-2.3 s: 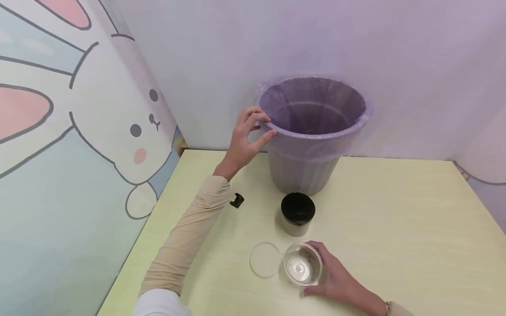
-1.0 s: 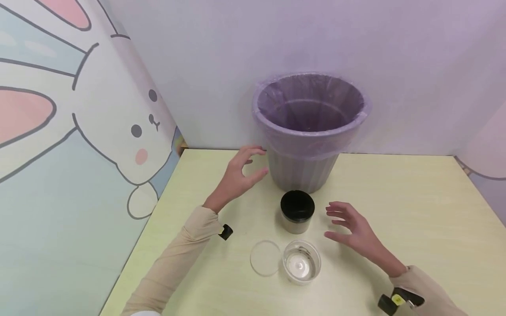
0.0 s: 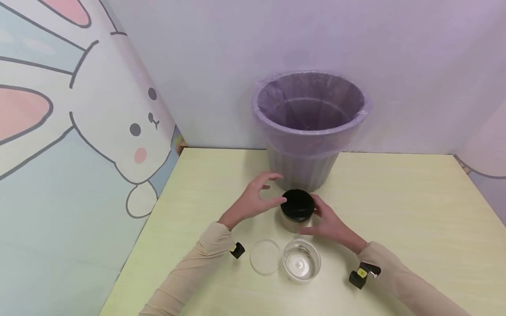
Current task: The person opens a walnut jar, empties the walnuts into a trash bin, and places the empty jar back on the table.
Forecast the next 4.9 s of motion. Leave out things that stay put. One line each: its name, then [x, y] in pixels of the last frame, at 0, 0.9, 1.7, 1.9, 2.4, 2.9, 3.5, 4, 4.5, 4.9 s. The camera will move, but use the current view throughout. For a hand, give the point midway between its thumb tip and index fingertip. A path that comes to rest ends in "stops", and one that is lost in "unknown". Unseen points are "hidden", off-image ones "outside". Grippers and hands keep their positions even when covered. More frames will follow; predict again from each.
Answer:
clear plastic walnut jar: [297, 219] [309, 213] [312, 212] [311, 210] [311, 211] [311, 213] stops
left hand: [285, 189] [302, 210] [303, 208] [300, 200] [298, 213] [297, 203] [294, 217] [298, 208] [296, 217] [297, 208]

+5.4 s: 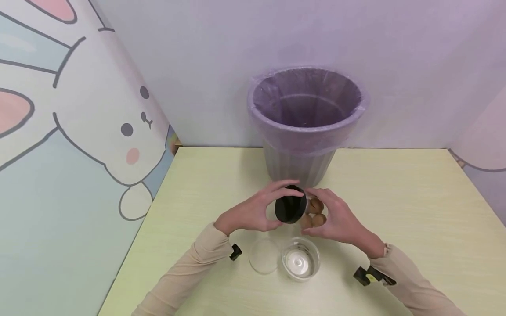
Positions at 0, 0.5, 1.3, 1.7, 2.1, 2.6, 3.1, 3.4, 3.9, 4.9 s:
clear plastic walnut jar: [311, 212] [314, 212] [313, 213] [313, 213] [312, 213] [310, 211] [310, 209] [311, 207] [315, 207] [323, 206]
black round jar lid: [290, 205] [293, 204] [292, 206] [292, 208] [291, 208] [288, 205] [282, 201] [278, 200] [274, 204] [271, 211]
bunch of brown walnuts: [315, 212] [317, 213] [315, 215] [316, 215] [316, 215] [316, 213] [318, 211] [320, 210] [324, 210] [333, 209]
left hand: [293, 212] [297, 205] [299, 208] [297, 214] [296, 210] [294, 207] [288, 203] [286, 203] [281, 206] [278, 214]
right hand: [305, 214] [306, 215] [305, 216] [305, 216] [305, 216] [306, 215] [309, 212] [311, 211] [317, 211] [326, 211]

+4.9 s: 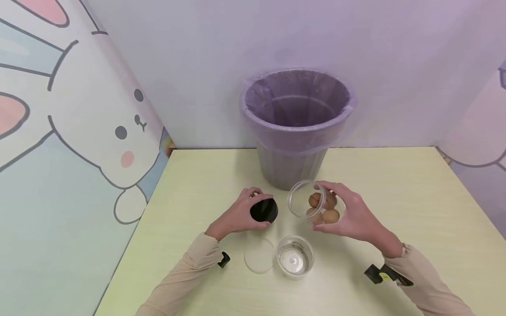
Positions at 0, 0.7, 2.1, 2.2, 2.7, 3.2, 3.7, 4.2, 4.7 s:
clear plastic walnut jar: [315, 204] [317, 201] [327, 187] [330, 185] [340, 174] [350, 164] [361, 152] [372, 136] [377, 114]
bunch of brown walnuts: [324, 206] [325, 203] [335, 192] [336, 190] [348, 179] [357, 168] [368, 156] [379, 141] [385, 121]
left hand: [271, 213] [270, 218] [267, 206] [266, 203] [259, 187] [248, 168] [240, 148] [242, 134] [252, 120]
right hand: [317, 209] [320, 206] [331, 194] [333, 192] [346, 179] [357, 169] [368, 158] [380, 141] [386, 119]

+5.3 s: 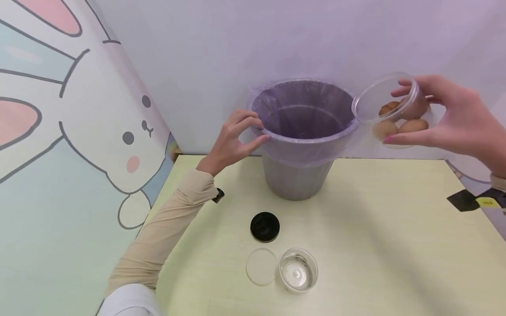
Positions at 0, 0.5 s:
clear plastic walnut jar: [392, 111] [386, 100]
bunch of brown walnuts: [400, 118] [400, 105]

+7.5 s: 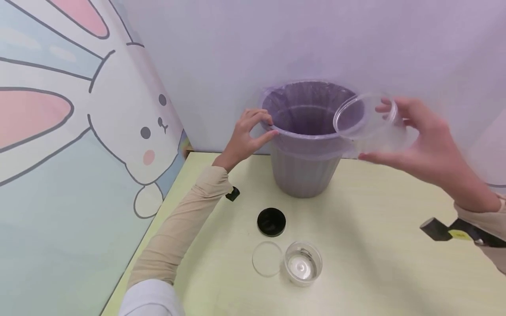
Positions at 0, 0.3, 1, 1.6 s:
clear plastic walnut jar: hidden [361, 148] [342, 178] [319, 193]

